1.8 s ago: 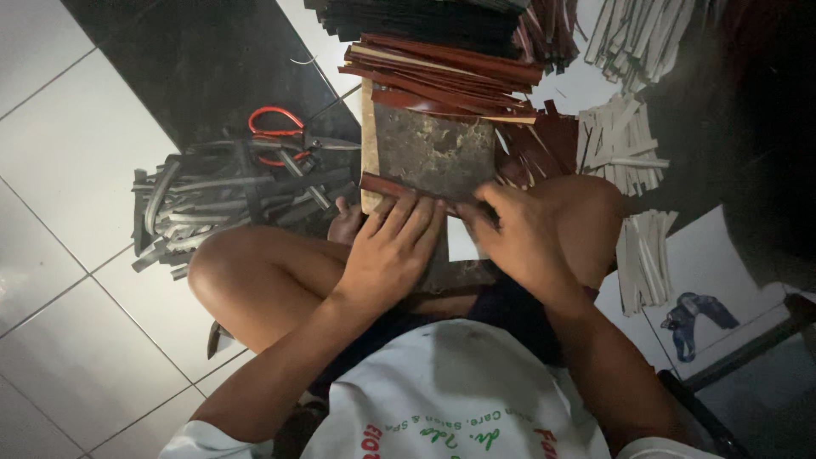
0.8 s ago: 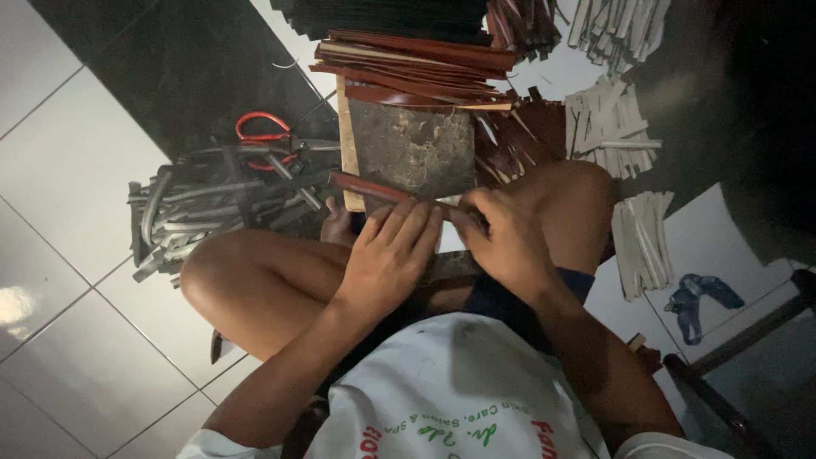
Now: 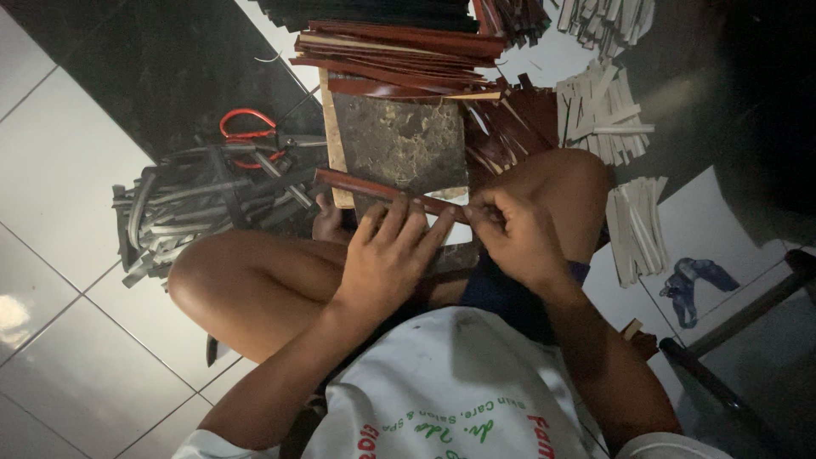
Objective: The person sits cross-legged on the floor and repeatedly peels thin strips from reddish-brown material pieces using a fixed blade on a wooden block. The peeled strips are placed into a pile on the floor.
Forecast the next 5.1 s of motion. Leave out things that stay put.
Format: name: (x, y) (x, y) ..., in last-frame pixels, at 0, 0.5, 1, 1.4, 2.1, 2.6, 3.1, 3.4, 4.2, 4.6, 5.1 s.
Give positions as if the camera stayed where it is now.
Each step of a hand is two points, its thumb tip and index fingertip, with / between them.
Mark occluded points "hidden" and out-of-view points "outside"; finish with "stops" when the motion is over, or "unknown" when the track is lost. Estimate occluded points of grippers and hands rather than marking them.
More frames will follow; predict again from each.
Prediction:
reddish-brown strip: (395, 196) (393, 196) (400, 195) (416, 209) (481, 251) outside hidden hidden hidden hidden hidden
gray foam strip: hidden hidden hidden hidden hidden hidden hidden outside (424, 210) (421, 209) (399, 199)
reddish-brown strip: hidden hidden hidden hidden hidden hidden hidden hidden hidden (391, 90) (417, 185)
left hand: (424, 242)/(446, 207) (427, 244)/(447, 205) (431, 246)/(434, 215) (471, 253)/(473, 252) (424, 191)/(438, 202) (399, 218)/(405, 203) (366, 217)/(372, 207) (362, 215)/(368, 205) (373, 195)/(357, 173) (364, 198)/(348, 182) (373, 201)/(360, 187)
right hand: (469, 212)/(472, 206) (471, 240)/(466, 217) (465, 221)/(473, 199) (488, 260)/(477, 259) (521, 300)/(513, 294) (566, 11)/(559, 13) (423, 1)/outside (452, 14)/(449, 4) (448, 160)/(449, 141) (416, 121)/(416, 112) (439, 197)/(437, 189)

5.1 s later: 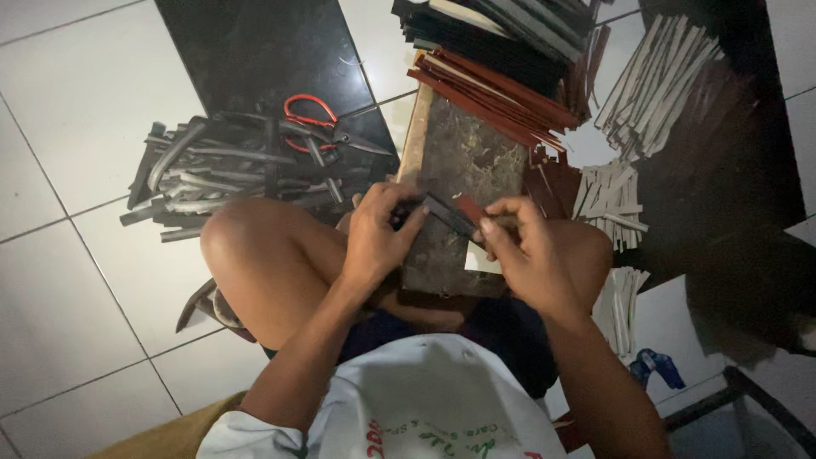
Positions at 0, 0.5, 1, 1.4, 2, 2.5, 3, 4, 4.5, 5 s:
reddish-brown strip: (469, 209) (443, 213) (442, 212) (449, 218) stops
left hand: (423, 212)/(416, 196) (416, 206)/(416, 192) (430, 201)/(416, 195) (426, 200)/(416, 189) (419, 221)/(438, 204) (417, 236)/(436, 199) (414, 236)/(436, 200) (436, 251)/(459, 221) (453, 256)/(478, 231) (463, 269)/(487, 240)
right hand: (487, 225)/(484, 218) (458, 218)/(462, 220) (455, 215)/(459, 218) (469, 230)/(478, 234) (469, 230)/(482, 234) (456, 219)/(473, 212) (479, 235)/(488, 229) (480, 240)/(491, 234) (499, 255)/(505, 247) (497, 253)/(505, 252)

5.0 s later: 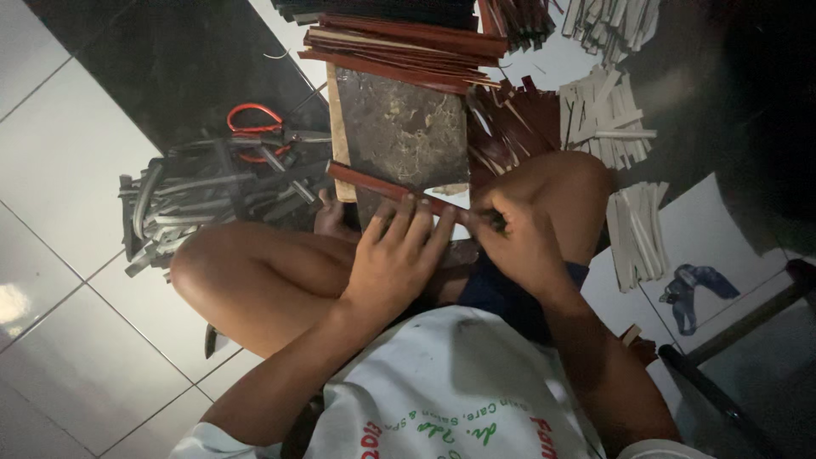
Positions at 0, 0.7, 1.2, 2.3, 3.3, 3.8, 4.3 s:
reddish-brown strip: (404, 195) (401, 194) (406, 195) (492, 226) hidden hidden hidden
gray foam strip: hidden hidden hidden hidden outside (402, 204) (418, 208)
left hand: (431, 244)/(447, 208) (436, 248)/(452, 209) (430, 259)/(438, 223) (418, 175)/(425, 158) (367, 208)/(373, 200) (343, 196)/(337, 176) (362, 198)/(349, 179)
right hand: (465, 217)/(476, 212) (472, 219)/(474, 220) (469, 220)/(469, 216) (523, 258)/(514, 253) outside (443, 222)/(444, 210) (380, 76)/(380, 61)

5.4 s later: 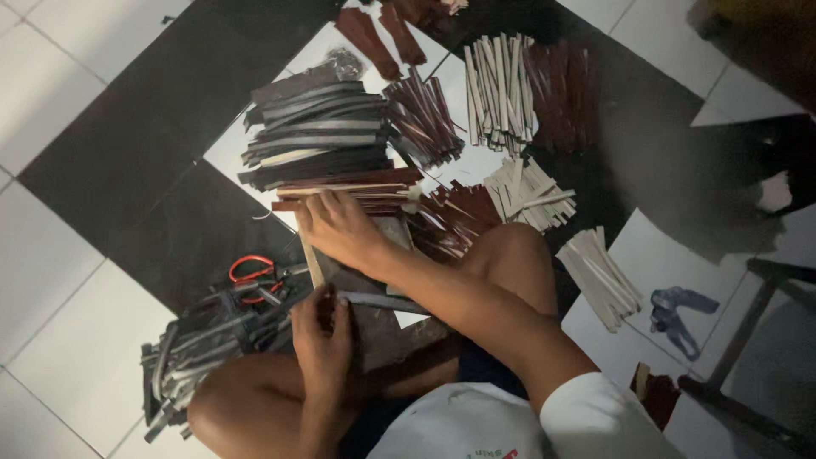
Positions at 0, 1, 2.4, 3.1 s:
gray foam strip: (389, 302) (407, 301) (379, 302) hidden
reddish-brown strip: hidden (325, 190) (380, 296) (383, 298)
right hand: (308, 215)/(303, 197) (340, 195)/(333, 187) (394, 293)/(398, 291) (408, 298)/(423, 289)

